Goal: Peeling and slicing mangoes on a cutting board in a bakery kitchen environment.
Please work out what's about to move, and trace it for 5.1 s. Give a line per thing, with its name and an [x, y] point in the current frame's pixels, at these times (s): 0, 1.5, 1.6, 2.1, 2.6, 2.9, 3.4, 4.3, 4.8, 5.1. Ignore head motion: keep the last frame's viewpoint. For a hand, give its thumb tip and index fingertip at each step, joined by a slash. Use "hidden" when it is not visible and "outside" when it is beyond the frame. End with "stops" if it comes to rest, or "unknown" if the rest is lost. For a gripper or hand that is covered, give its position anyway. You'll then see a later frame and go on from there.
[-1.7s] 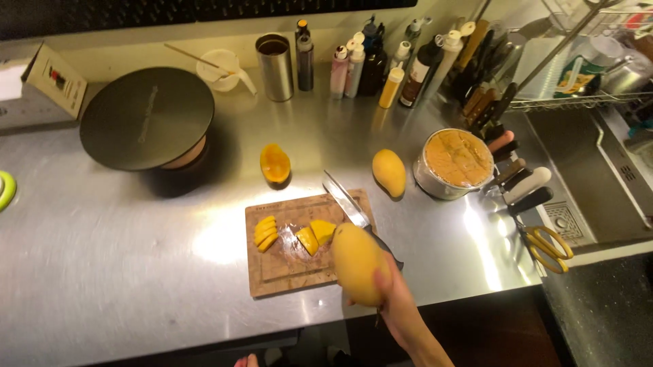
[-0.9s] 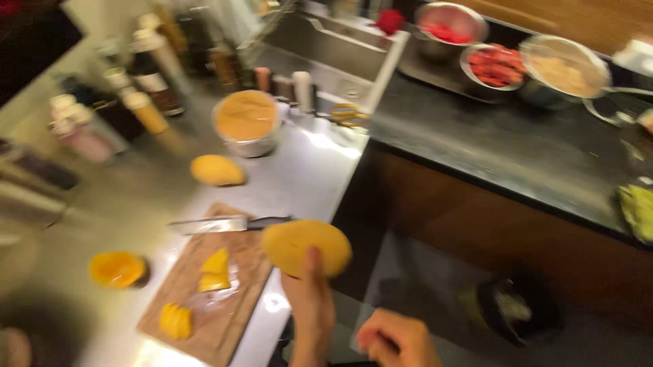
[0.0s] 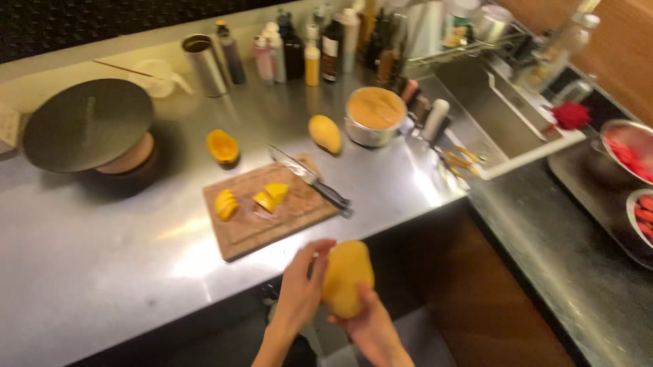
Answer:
large yellow mango: [347, 277] [258, 151] [260, 147] [261, 141] [265, 137] [261, 137] [254, 135] [256, 127] [256, 139] [258, 138]
large black-handled knife: [310, 179] [341, 167] [333, 121] [278, 166] [270, 169] [278, 157] [278, 148] [254, 141] [262, 144] [247, 144]
left hand: [331, 254]/[321, 235] [228, 143]/[260, 135] [230, 141]/[261, 136] [236, 134]/[267, 130] [239, 129]/[270, 127] [236, 131]/[262, 123] [229, 135]/[252, 124] [230, 132]/[234, 121] [230, 140]/[245, 133] [234, 141]/[242, 133]
right hand: [364, 289]/[342, 277] [351, 170]/[353, 161] [356, 146]/[350, 138] [313, 153]/[296, 122] [306, 153]/[283, 113] [312, 150]/[292, 109] [310, 144]/[294, 101] [291, 138]/[277, 96] [296, 138]/[282, 97] [284, 133]/[274, 91]

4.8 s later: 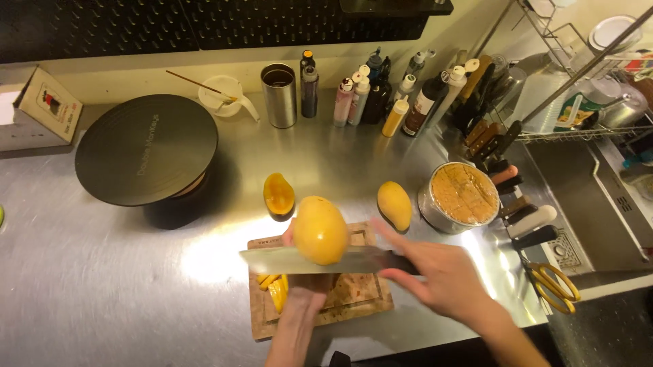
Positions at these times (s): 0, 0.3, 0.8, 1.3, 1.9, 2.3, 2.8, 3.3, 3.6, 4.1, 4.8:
large yellow mango: [320, 230] [324, 232] [317, 226] [316, 234] [306, 238] [305, 242] [310, 247] [321, 251] [319, 249] [316, 248] [361, 252]
large black-handled knife: [332, 261] [317, 263] [318, 251] [318, 256] [332, 255] [337, 250] [350, 241] [319, 234] [337, 227] [349, 215] [387, 223]
left hand: [291, 227]/[308, 213] [296, 233]/[305, 215] [286, 225]/[301, 207] [288, 226]/[312, 211] [279, 230]/[315, 215] [280, 231]/[313, 217] [271, 249]/[298, 227] [277, 235]/[311, 214] [272, 241]/[312, 226] [272, 254]/[344, 232] [347, 259]/[322, 232]
right hand: [380, 278]/[374, 220] [369, 274]/[368, 217] [370, 268]/[370, 210] [375, 270]/[372, 213] [377, 274]/[369, 216] [383, 268]/[373, 212] [389, 256]/[379, 202] [379, 250]/[367, 196] [381, 244]/[376, 189] [393, 241]/[395, 184] [375, 258]/[366, 262]

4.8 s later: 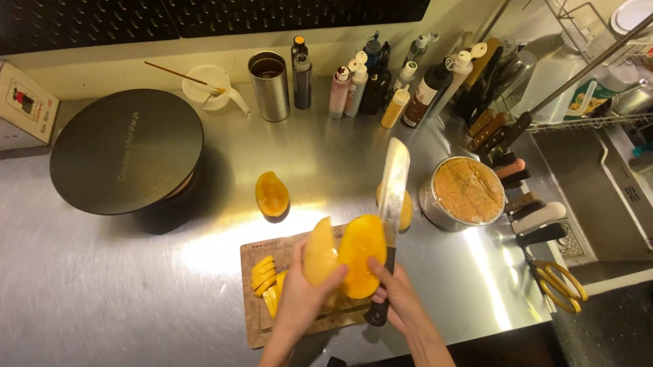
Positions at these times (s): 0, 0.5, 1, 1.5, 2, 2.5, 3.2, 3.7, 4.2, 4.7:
large yellow mango: [362, 255] [359, 260] [355, 264] [352, 269] [341, 261] [341, 264] [340, 263] [346, 277] [305, 270] [296, 262]
large black-handled knife: [389, 224] [383, 230] [377, 235] [372, 241] [360, 275] [347, 258] [345, 259] [356, 278] [374, 290] [285, 302]
mango half with skin: [320, 252] [289, 217] [331, 165] stops
left hand: [347, 269]/[319, 238] [266, 213]/[281, 197] [322, 157]/[317, 167] [348, 253]/[351, 247] [331, 253]/[320, 244] [330, 252]/[320, 242] [330, 252]/[319, 244] [341, 265]/[330, 255] [278, 254]/[291, 240] [270, 242]/[286, 246]

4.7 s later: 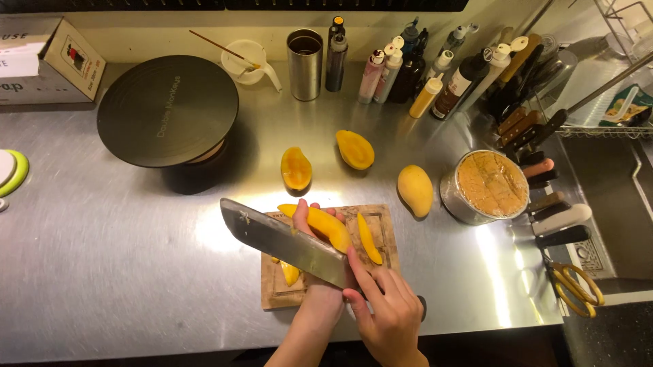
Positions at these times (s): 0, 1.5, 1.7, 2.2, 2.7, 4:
large yellow mango: [321, 224] [328, 236] [327, 238] [342, 253] [347, 268] [304, 243]
large black-handled knife: [311, 255] [290, 260] [286, 258] [293, 245] [304, 231] [368, 215]
narrow mango peel strip: hidden [341, 277] [341, 277] [356, 268] [374, 256] [350, 244]
left hand: [299, 202]/[312, 209] [324, 200]/[341, 197] [298, 196]/[339, 207] [319, 206]/[350, 225] [330, 235]/[360, 226] [293, 213]/[314, 212]
right hand: [339, 290]/[351, 251] [349, 295]/[355, 245] [350, 292]/[356, 243] [362, 283]/[364, 232] [376, 269]/[376, 217] [380, 251]/[375, 244]

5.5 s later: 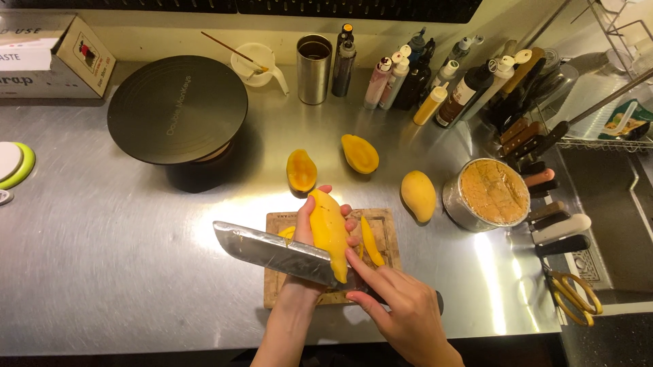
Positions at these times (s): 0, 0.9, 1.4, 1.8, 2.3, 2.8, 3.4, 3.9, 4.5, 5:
large yellow mango: [328, 232] [333, 243] [340, 248] [346, 254] [355, 271] [309, 249] [313, 233] [314, 232] [168, 255] outside
large black-handled knife: [306, 261] [303, 253] [309, 241] [321, 229] [336, 216] [369, 213] [301, 267] [303, 261] [138, 343] outside
wide mango peel strip: hidden [339, 266] [346, 262] [356, 250] [372, 253] [356, 262] [363, 258] [363, 258] hidden hidden
left hand: [310, 198]/[328, 190] [316, 201]/[342, 197] [320, 204]/[352, 200] [329, 210]/[364, 208] [348, 228]/[381, 219] [314, 221]/[334, 222] [298, 212]/[312, 205] [295, 211]/[304, 204] [105, 244]/[129, 206] outside
right hand: [348, 299]/[351, 251] [353, 287]/[353, 239] [359, 280]/[358, 232] [369, 270]/[370, 222] [385, 260]/[383, 226] [396, 248]/[392, 239] [335, 292]/[338, 248] [339, 287]/[337, 247] [251, 321]/[210, 283] outside

